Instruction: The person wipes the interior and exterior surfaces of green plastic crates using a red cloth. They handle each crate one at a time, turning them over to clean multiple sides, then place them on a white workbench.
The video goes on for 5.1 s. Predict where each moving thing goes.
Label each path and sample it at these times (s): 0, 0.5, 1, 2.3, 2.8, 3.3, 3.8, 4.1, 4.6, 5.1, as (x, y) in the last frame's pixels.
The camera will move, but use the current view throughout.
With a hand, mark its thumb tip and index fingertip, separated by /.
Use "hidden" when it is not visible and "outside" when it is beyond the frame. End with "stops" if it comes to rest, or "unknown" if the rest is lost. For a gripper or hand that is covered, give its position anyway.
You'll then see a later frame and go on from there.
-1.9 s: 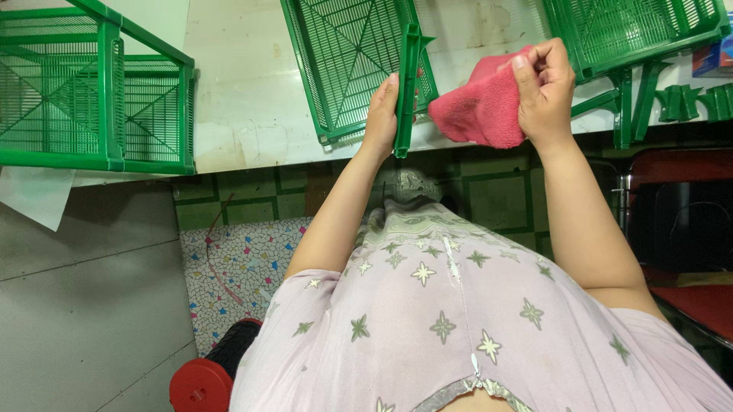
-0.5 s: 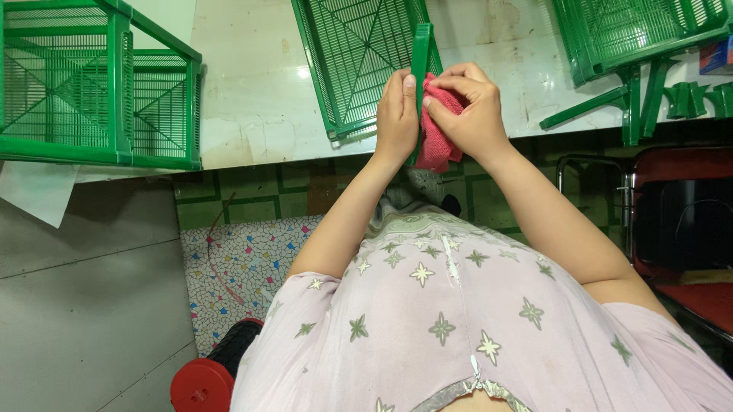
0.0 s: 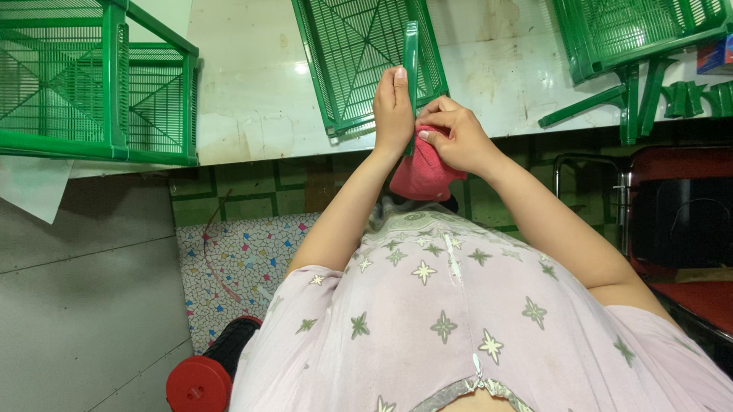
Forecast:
red cloth: (424, 167) (448, 148) (426, 136) (459, 111) (471, 85) (459, 119) (469, 129) (470, 121) (436, 144) (448, 152)
green plastic rack leg: (411, 82) (411, 92) (410, 84) (448, 89) (448, 84) (448, 91) (455, 95) (437, 85) (395, 83) (408, 75)
left hand: (398, 71)/(406, 74) (397, 71)/(406, 57) (397, 69)/(417, 55) (444, 99)/(448, 69) (447, 99)/(443, 61) (450, 104)/(445, 72) (453, 109)/(451, 78) (437, 88)/(431, 66) (372, 67)/(390, 71) (390, 68)/(395, 58)
right hand: (421, 136)/(416, 127) (453, 114)/(449, 107) (415, 147)/(412, 120) (461, 80)/(460, 62) (455, 86)/(490, 45) (470, 89)/(464, 72) (470, 90)/(484, 90) (482, 80)/(495, 77) (438, 137)/(452, 99) (445, 122)/(470, 126)

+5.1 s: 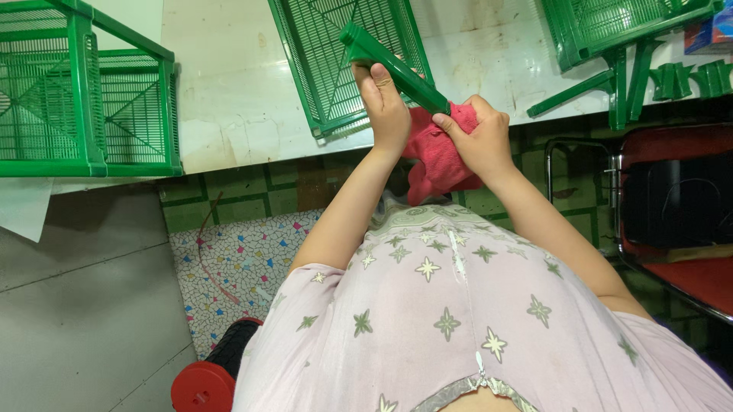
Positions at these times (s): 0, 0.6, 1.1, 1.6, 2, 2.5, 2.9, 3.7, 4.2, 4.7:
red cloth: (440, 151) (477, 70) (447, 40) stops
green plastic rack leg: (396, 71) (411, 73) (445, 78) (480, 111) (499, 111) (513, 96) (527, 86) (543, 79) stops
green plastic rack leg: (570, 94) (570, 94) (570, 94) (541, 63) (548, 68) (552, 70) (559, 69) (556, 77) stops
left hand: (377, 65)/(383, 53) (387, 54)/(407, 41) (453, 77)/(435, 62) (484, 116)/(475, 106) (498, 110)/(479, 104) (516, 100)/(483, 88) (515, 93)/(483, 82) (506, 152)/(540, 120) (506, 148)/(530, 123) (512, 92)/(520, 55)
right hand: (437, 117)/(463, 120) (514, 45)/(527, 36) (501, 94)/(520, 75) (498, 109)/(502, 100) (519, 127)/(534, 96) (519, 130)/(536, 101) (507, 130)/(526, 102) (538, 116)/(554, 91) (542, 118)/(555, 96) (550, 75)/(570, 46)

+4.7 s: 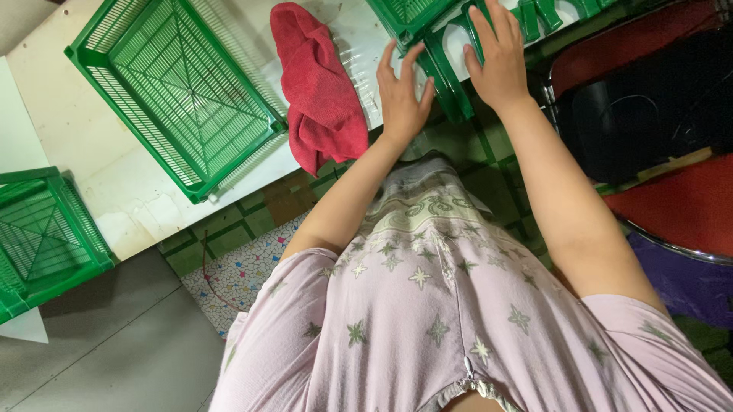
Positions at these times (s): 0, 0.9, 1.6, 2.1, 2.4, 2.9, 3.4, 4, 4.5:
green plastic crate tray: (179, 89) (179, 89) (179, 89) (179, 89) (179, 89) (179, 89) (217, 93) (184, 99) (252, 86)
stack of green crate trays: (417, 16) (419, 9) (420, 5) (412, 1) outside outside outside outside hidden
left hand: (432, 82)/(419, 47) (412, 49)/(411, 21) (405, 37)/(406, 7) (393, 21)/outside (395, 42)/outside (285, 118)/(245, 96) (245, 163)/(222, 158) (223, 172)/(211, 153) (273, 156)/(259, 124)
right hand: (467, 47)/(473, 11) (446, 21)/(445, 2) (445, 17)/outside (438, 16)/outside (433, 28)/outside (355, 106)/(341, 68) (329, 99)/(337, 78) (325, 105)/(328, 89) (429, 98)/(438, 75)

